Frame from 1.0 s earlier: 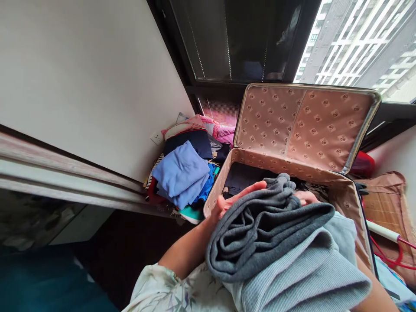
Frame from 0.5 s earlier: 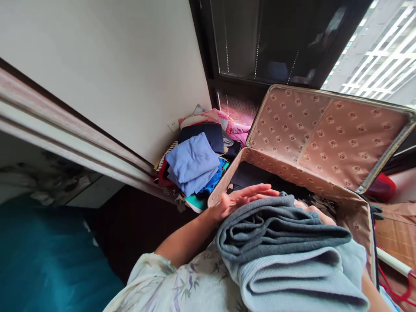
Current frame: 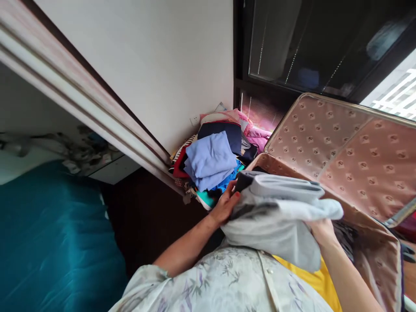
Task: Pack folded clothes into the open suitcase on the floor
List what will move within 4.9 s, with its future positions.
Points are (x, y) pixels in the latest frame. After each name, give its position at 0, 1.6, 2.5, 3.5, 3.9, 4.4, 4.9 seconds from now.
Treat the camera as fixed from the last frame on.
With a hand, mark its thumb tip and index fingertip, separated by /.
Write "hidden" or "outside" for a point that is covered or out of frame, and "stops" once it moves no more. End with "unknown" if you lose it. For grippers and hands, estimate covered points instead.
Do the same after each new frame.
stack of folded light and dark grey clothes: (280, 212) (203, 146) stops
navy shorts with blue stripe: (265, 184) (265, 184) (260, 190) (247, 209) (255, 214) (282, 136) (270, 148)
black shorts with teal stripe: hidden (255, 230) (255, 230) (255, 230) (265, 242) (294, 176) (291, 156)
right hand: (289, 202)/(293, 192) (287, 219)/(292, 216) (276, 230)/(284, 212) stops

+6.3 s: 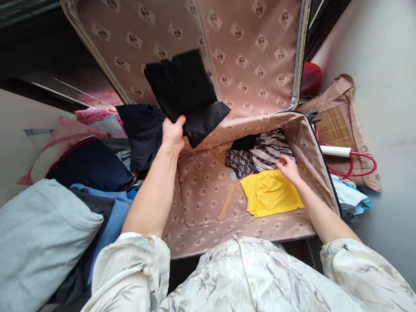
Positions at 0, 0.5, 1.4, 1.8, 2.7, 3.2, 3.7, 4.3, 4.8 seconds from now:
plain black folded garment: (187, 94) (192, 110) stops
yellow shorts: (272, 192) (266, 195) (259, 152) (260, 161) (260, 113) (258, 118) (244, 198) (211, 185) (204, 203)
black-and-white striped garment with lace: (261, 153) (261, 153) (261, 153) (241, 189) (256, 118) stops
left hand: (183, 114)/(177, 108) (255, 195)/(251, 182) (246, 162)/(235, 151) (255, 164)/(253, 158) (225, 208)/(225, 204) (223, 196)/(225, 196) (219, 195)/(226, 190) (184, 194)/(172, 181) (199, 210)/(195, 206)
right hand: (277, 163)/(277, 157) (276, 192)/(277, 186) (266, 152)/(279, 145) (267, 167)/(271, 151) (271, 137)/(272, 139) (279, 122)/(285, 112) (272, 198)/(275, 187) (233, 193)/(235, 184) (227, 221)/(231, 218)

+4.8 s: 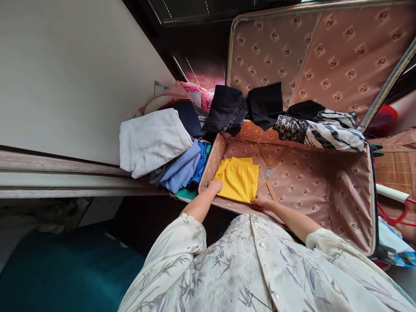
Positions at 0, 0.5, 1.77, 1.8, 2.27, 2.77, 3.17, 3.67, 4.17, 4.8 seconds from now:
black-and-white striped garment with lace: (318, 127) (318, 127) (349, 132) (346, 134) (281, 203) (261, 162) (249, 155) stops
left hand: (230, 183)/(227, 180) (232, 182)/(233, 180) (280, 174)/(284, 160) (285, 175)/(289, 158) (288, 204)/(288, 198) (244, 146)/(240, 143) (241, 163)/(236, 152) (233, 167)/(236, 155) (234, 161)/(236, 154) (230, 160)/(232, 158)
right hand: (247, 204)/(252, 204) (257, 210)/(258, 208) (346, 143)/(356, 139) (341, 150)/(351, 146) (288, 213)/(285, 210) (274, 155)/(272, 153) (257, 170)/(257, 159) (263, 168)/(261, 160) (267, 167)/(264, 168) (256, 172)/(251, 164)

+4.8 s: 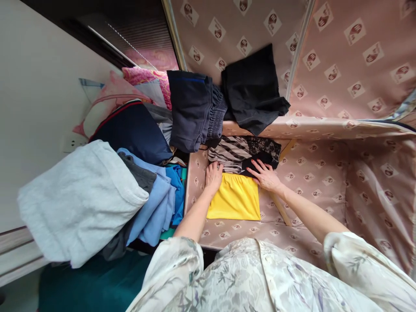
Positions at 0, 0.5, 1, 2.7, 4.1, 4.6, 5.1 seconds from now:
navy shorts with blue stripe: (196, 110) (196, 110) (196, 110) (191, 117) (303, 199) (308, 202) (303, 208)
left hand: (220, 171)/(223, 166) (237, 155)/(229, 141) (240, 159)/(241, 151) (171, 113)/(165, 115) (289, 223)/(287, 222) (281, 223)/(291, 226) (265, 234)/(269, 229)
right hand: (255, 179)/(248, 169) (258, 168)/(257, 156) (258, 167)/(257, 155) (273, 203)/(266, 194) (336, 233)/(329, 230) (323, 237)/(317, 235) (290, 225)/(289, 226)

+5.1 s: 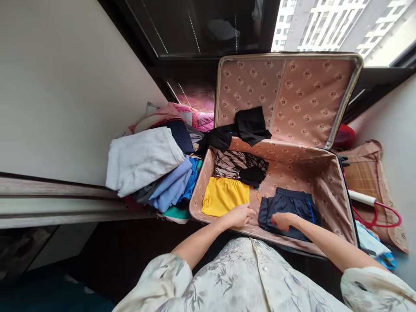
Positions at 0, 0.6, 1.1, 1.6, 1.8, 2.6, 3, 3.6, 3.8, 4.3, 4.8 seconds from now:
black shorts with teal stripe: (218, 139) (218, 139) (215, 139) (184, 95) (201, 118) (289, 168) (283, 171) (285, 173) stops
plain black folded garment: (252, 126) (252, 126) (252, 126) (252, 126) (252, 126) (252, 126) (252, 126) (252, 126) (253, 125) (256, 144) (256, 205)
left hand: (251, 218)/(256, 218) (212, 217)/(218, 211) (212, 215)/(218, 210) (205, 197)/(212, 192) (179, 177)/(200, 171) (257, 172)/(253, 167) (259, 194)/(258, 185) (255, 159)/(249, 157) (246, 136)/(246, 141) (246, 141)/(245, 136) (243, 198)/(252, 187)
right hand: (273, 220)/(272, 220) (220, 145)/(215, 134) (212, 145)/(207, 137) (183, 75)/(188, 80) (209, 107)/(215, 107) (316, 173)/(318, 170) (305, 179)/(311, 171) (290, 180)/(295, 173) (290, 179)/(295, 173) (286, 175)/(290, 168) (262, 189)/(254, 185)

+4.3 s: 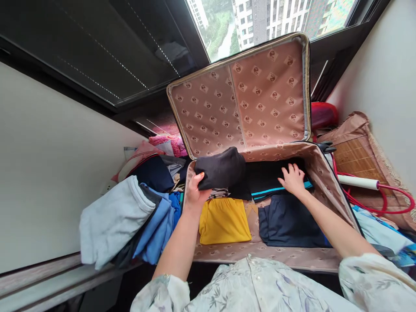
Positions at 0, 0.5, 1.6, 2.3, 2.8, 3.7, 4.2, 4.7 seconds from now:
plain black folded garment: (220, 169) (240, 235) (237, 247) (253, 263) (247, 285) (219, 253) (222, 240) (220, 205)
left hand: (204, 173)/(205, 165) (219, 237)/(231, 215) (226, 277)/(236, 244) (244, 289)/(245, 268) (237, 308)/(247, 295) (189, 283)/(191, 213) (169, 244)/(170, 204) (171, 193)/(166, 178)
right hand: (276, 178)/(279, 168) (244, 212)/(239, 206) (244, 266)/(245, 259) (244, 234)/(244, 216) outside/(246, 233) (225, 311)/(212, 238) (227, 288)/(219, 232) (232, 204)/(224, 185)

